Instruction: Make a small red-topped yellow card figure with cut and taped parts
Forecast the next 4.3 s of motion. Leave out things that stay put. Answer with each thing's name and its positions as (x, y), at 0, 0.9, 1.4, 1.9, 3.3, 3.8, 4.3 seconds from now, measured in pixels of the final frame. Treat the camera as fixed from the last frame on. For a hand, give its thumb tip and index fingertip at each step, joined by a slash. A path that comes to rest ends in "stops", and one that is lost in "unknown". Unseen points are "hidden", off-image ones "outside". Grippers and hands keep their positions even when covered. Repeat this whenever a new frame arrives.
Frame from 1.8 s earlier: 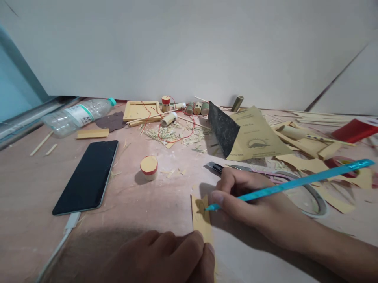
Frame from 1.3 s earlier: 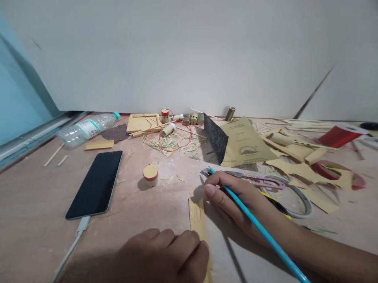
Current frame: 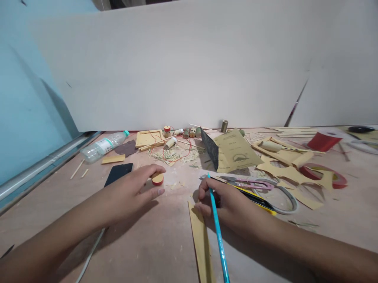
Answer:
blue pencil: (217, 228) (210, 232) (207, 225) (208, 224) (206, 222) (208, 223) (213, 225)
yellow card strip: (200, 241) (190, 240) (190, 242) (193, 241) (194, 236) (199, 233) (220, 247)
small cylinder with red band and yellow top: (158, 181) (177, 194) (180, 202) (180, 200) (185, 198) (172, 187) (174, 186)
left hand: (165, 182)/(167, 171) (182, 189)/(186, 189) (185, 194)/(187, 194) (185, 192)/(189, 191) (178, 199)/(183, 198) (168, 190)/(171, 187) (175, 216)/(189, 226)
right hand: (197, 206)/(202, 202) (187, 193)/(196, 193) (194, 202)/(196, 207) (195, 197)/(196, 201) (189, 197)/(197, 198) (196, 202)/(197, 205) (205, 210)/(202, 211)

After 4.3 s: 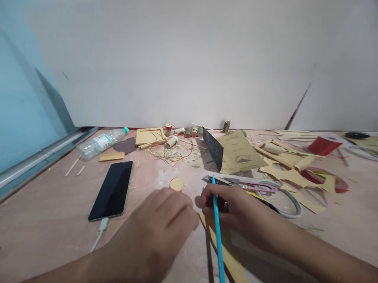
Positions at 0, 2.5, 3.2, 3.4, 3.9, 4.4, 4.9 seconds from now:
blue pencil: (217, 228) (265, 230) (264, 223) (263, 223) (265, 226) (267, 227) (267, 229)
yellow card strip: (224, 252) (219, 243) stops
left hand: (180, 219)/(196, 230) (208, 251)/(211, 256) (205, 252)/(211, 256) (206, 255)/(212, 257) unknown
right hand: (209, 213)/(206, 213) (218, 217)/(227, 229) (215, 211)/(226, 224) (214, 212)/(226, 226) (215, 214)/(225, 225) (218, 215)/(229, 225) (216, 217)/(226, 228)

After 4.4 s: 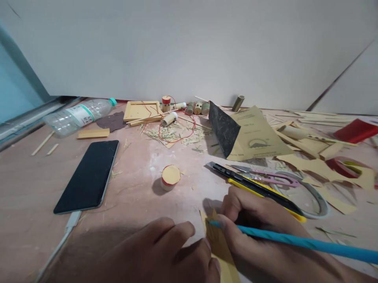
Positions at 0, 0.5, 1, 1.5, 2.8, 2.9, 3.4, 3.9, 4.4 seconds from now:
blue pencil: (295, 241) (295, 245) (297, 237) (296, 238) (298, 237) (298, 237) (300, 234) (316, 246) (296, 239)
left hand: (204, 259)/(206, 263) (204, 269)/(207, 265) (204, 270)/(210, 268) (205, 265)/(210, 264) (208, 272)/(212, 265) (206, 275)/(210, 269) (210, 280)/(217, 268) (211, 282)/(220, 267) unknown
right hand: (221, 213)/(235, 229) (218, 216)/(231, 232) (221, 215)/(235, 233) (225, 210)/(232, 230) (218, 225)/(240, 239) (218, 230)/(241, 242) (218, 204)/(222, 214) (222, 214)/(218, 219) (220, 211)/(226, 219)

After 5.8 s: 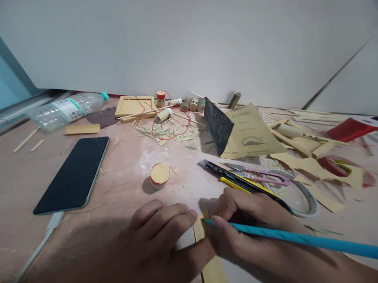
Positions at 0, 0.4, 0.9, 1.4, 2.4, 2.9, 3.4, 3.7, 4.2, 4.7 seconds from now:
blue pencil: (291, 237) (293, 233) (293, 234) (294, 239) (294, 240) (296, 236) (295, 244) stops
left hand: (185, 250)/(210, 239) (190, 249)/(213, 239) (185, 248)/(212, 238) (187, 251)/(213, 240) (189, 253)/(213, 243) (186, 253)/(207, 247) (185, 254)/(210, 244) stops
right hand: (217, 214)/(230, 233) (218, 214)/(232, 230) (217, 214)/(230, 232) (221, 216)/(233, 237) (217, 219)/(233, 238) (217, 223)/(237, 237) (211, 222)/(231, 242) (212, 223)/(232, 241) (216, 230)/(238, 244) (214, 225)/(236, 243)

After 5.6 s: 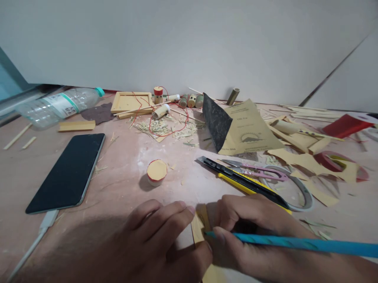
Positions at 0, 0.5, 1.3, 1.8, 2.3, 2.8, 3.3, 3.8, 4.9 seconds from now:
blue pencil: (292, 243) (293, 237) (238, 232) (238, 235) stops
yellow card strip: (204, 245) (205, 245) (199, 249) (199, 249) (199, 249) (225, 181) (200, 142) (214, 172) (202, 196)
pink thread snips: (258, 171) (258, 171) (258, 171) (258, 171) (246, 165) (359, 154) (266, 196) (249, 203) (262, 212)
left hand: (184, 250)/(205, 239) (184, 253)/(207, 241) (175, 249)/(202, 247) (181, 244)/(202, 227) (187, 216)/(206, 228) (226, 201)/(214, 203) (214, 171)/(198, 187) (235, 209)/(216, 242) (229, 212)/(209, 236)
right hand: (212, 233)/(233, 243) (210, 224)/(234, 238) (224, 196)/(206, 197) (287, 152)/(253, 142) (240, 172)/(236, 164) (372, 146)/(302, 158) (277, 193)/(253, 214) (256, 199)/(238, 224) (262, 191)/(258, 251)

